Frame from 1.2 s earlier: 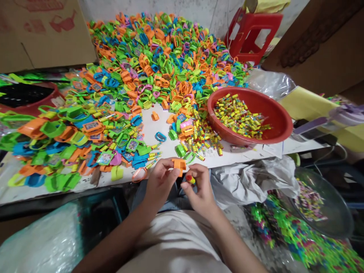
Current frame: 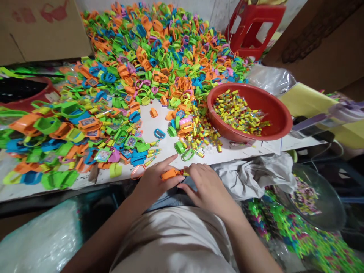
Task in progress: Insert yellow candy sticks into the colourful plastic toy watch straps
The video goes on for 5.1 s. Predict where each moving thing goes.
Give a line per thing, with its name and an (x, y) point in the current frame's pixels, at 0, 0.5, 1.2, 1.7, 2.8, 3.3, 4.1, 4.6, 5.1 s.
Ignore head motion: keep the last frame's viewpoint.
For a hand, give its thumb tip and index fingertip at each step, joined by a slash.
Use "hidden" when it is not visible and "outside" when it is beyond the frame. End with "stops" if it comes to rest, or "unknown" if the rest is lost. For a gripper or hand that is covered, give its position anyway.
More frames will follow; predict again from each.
orange toy watch: (170, 174) (149, 154) hidden hidden hidden hidden hidden hidden hidden
yellow candy stick: (184, 174) (159, 151) hidden hidden hidden hidden hidden hidden hidden
blue toy watch: (159, 133) (159, 133) (158, 131) (175, 137) (191, 154) (190, 157) (191, 157) (193, 158) (176, 163)
left hand: (182, 176)/(179, 157) (161, 154)/(158, 148) (155, 141)/(152, 136) (157, 154)/(160, 143) (149, 166)/(157, 158) (142, 169)/(159, 158) (152, 135)/(149, 126) (157, 135)/(154, 128) (160, 112)/(156, 110)
right hand: (180, 182)/(183, 177) (181, 168)/(185, 152) (160, 138)/(158, 134) (177, 145)/(177, 140) (192, 164)/(192, 159) (191, 165)/(191, 161) (192, 165)/(192, 162) (194, 167)/(193, 163) (180, 171)/(178, 169)

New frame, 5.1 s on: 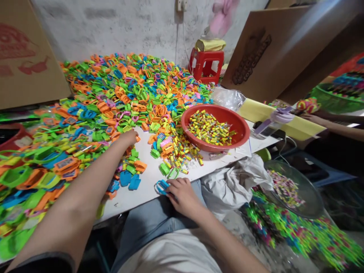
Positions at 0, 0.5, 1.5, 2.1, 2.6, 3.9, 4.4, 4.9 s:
blue toy watch: (163, 187) (156, 183) (156, 183) (156, 183) (156, 183) (157, 189) (162, 190) (164, 184)
orange toy watch: (137, 139) (143, 154) (164, 184) (160, 188) (123, 173) hidden hidden hidden
left hand: (143, 139)/(139, 137) (146, 153)/(138, 147) (172, 191)/(165, 173) (169, 190)/(165, 177) (135, 172)/(129, 165) (157, 191)/(158, 183) (157, 189)/(158, 190) (162, 188)/(156, 176)
right hand: (168, 194)/(166, 193) (186, 172)/(187, 171) (177, 185)/(170, 174) (171, 193)/(174, 190) (178, 177)/(180, 166) (184, 166)/(186, 166) (176, 187)/(174, 184) (167, 187)/(168, 186)

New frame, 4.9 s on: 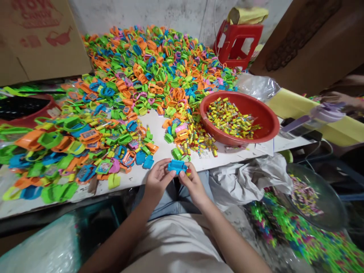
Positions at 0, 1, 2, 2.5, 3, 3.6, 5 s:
blue toy watch: (177, 167) (145, 178) hidden hidden hidden hidden hidden
yellow candy stick: (188, 171) (163, 172) hidden hidden hidden hidden hidden
left hand: (175, 170)/(169, 158) (159, 176)/(155, 164) (113, 156)/(106, 151) (113, 158)/(108, 149) (90, 228)/(86, 217) (70, 248)/(49, 252) (90, 224)/(79, 218)
right hand: (181, 170)/(181, 169) (169, 174)/(164, 175) unknown

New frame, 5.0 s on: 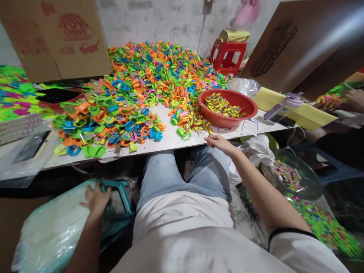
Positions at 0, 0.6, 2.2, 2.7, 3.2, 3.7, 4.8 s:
clear plastic bag: (23, 161) (23, 161) (23, 161) (23, 161) (23, 161) (23, 161) (22, 169)
left hand: (108, 186)/(98, 183) (108, 196)/(105, 191) (112, 188)/(107, 188) (165, 180)/(167, 169) (173, 135)/(178, 130) (171, 141)/(177, 131) unknown
right hand: (203, 137)/(210, 144) (170, 148)/(181, 150) (188, 130)/(194, 137) (188, 126)/(191, 130) (187, 132)/(184, 131) (184, 131)/(185, 133) (27, 175)/(30, 165)

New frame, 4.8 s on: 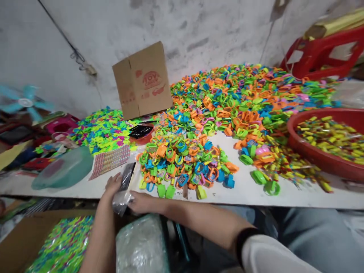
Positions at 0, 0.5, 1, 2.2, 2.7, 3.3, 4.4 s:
clear plastic bag: (123, 193) (125, 186) (130, 184) hidden hidden (127, 188) (115, 189)
right hand: (130, 207)/(130, 195) (124, 187)/(133, 174) (128, 187)/(137, 170) (202, 235)/(195, 218) (205, 218)/(202, 210) (207, 217)/(205, 211) (209, 217)/(207, 214)

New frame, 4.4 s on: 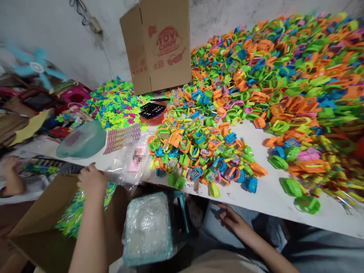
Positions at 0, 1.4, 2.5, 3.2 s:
clear plastic bag: (124, 170) (131, 164) stops
left hand: (108, 170)/(101, 163) (133, 164)/(130, 163) (134, 159)/(130, 156) (144, 154)/(134, 148)

